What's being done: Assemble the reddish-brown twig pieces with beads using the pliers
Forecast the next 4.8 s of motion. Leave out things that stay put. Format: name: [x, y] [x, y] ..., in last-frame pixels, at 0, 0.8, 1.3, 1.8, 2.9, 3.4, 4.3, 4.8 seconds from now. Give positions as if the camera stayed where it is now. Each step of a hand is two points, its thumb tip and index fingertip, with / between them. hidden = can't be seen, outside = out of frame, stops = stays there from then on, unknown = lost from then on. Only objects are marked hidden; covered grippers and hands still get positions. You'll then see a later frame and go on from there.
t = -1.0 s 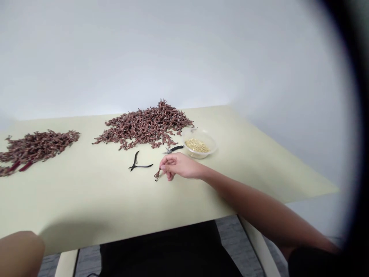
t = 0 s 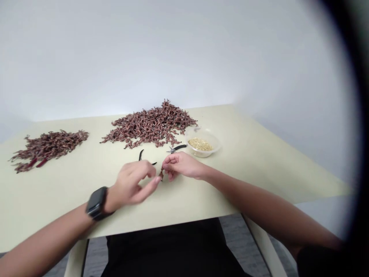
reddish-brown twig piece: [161, 175] [161, 168] [161, 169] [161, 169] [162, 168] [162, 169] [161, 163] [162, 163]
left hand: [157, 178]/[155, 172] [161, 166]/[160, 170] [162, 167]/[161, 171] [163, 168]/[161, 172] [165, 165]/[160, 170] [165, 167]/[162, 171] [164, 164]/[164, 167] [165, 166]/[168, 167]
right hand: [162, 167]/[164, 170] [199, 131]/[196, 131] [201, 142]/[200, 144] [199, 141]/[199, 142] [164, 164]/[167, 167] [165, 168]/[166, 169] [164, 163]/[165, 166] [164, 160]/[165, 162]

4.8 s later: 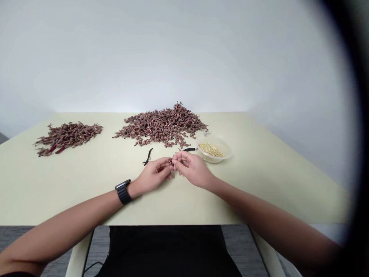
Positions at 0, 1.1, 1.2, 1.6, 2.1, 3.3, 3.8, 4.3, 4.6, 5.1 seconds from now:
left hand: [175, 167]/[177, 168] [173, 167]/[173, 172] stops

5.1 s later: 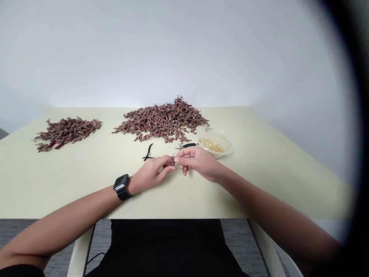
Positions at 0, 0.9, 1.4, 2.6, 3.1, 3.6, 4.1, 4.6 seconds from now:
reddish-brown twig piece: [173, 161] [173, 162] [173, 161] [173, 164] [172, 160] [172, 160] [172, 159] [167, 152]
left hand: [174, 168]/[171, 168] [174, 167]/[171, 171] [173, 168]/[170, 168] [174, 167]/[170, 173] [172, 168]/[170, 167] [173, 165]/[171, 168] [172, 166]/[170, 168] [170, 157]/[169, 161]
right hand: [175, 162]/[176, 163] [177, 163]/[177, 164] [174, 162]/[180, 165] [177, 162]/[176, 162] [174, 160]/[176, 163] [175, 158]/[176, 159] [174, 158]/[176, 162] [180, 158]/[187, 158]

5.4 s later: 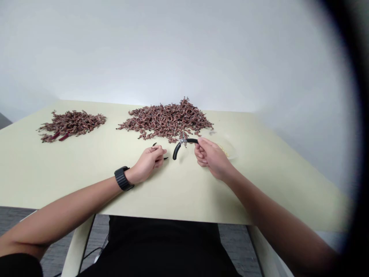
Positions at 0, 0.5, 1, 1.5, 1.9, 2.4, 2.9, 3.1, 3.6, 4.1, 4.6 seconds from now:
reddish-brown twig piece: [165, 154] [160, 156] [161, 160] [161, 161] [161, 162] [161, 161] [165, 160] [166, 160] [169, 159] [168, 151] [168, 150]
black-handled pliers with silver jaws: [183, 144] [178, 151] [177, 155] [174, 156] [175, 158] [174, 158] [184, 148] [186, 147] [185, 148] [182, 154] [182, 155]
left hand: [168, 151]/[158, 155] [175, 155]/[175, 163] [177, 162]/[177, 169] [178, 162]/[169, 170] [180, 166]/[171, 174] [179, 163]/[169, 171] [169, 164]/[174, 159] [161, 170]/[173, 157] [173, 166]/[179, 159] [174, 156]/[173, 154] [172, 155]/[172, 151]
right hand: [198, 138]/[199, 149] [183, 150]/[182, 153] [171, 169]/[177, 160] [174, 167]/[172, 151] [170, 171]/[173, 161] [173, 165]/[179, 167] [182, 153]/[185, 156] [184, 151]/[187, 154] [183, 153]/[188, 157] [181, 160]/[182, 154] [181, 161]/[182, 157]

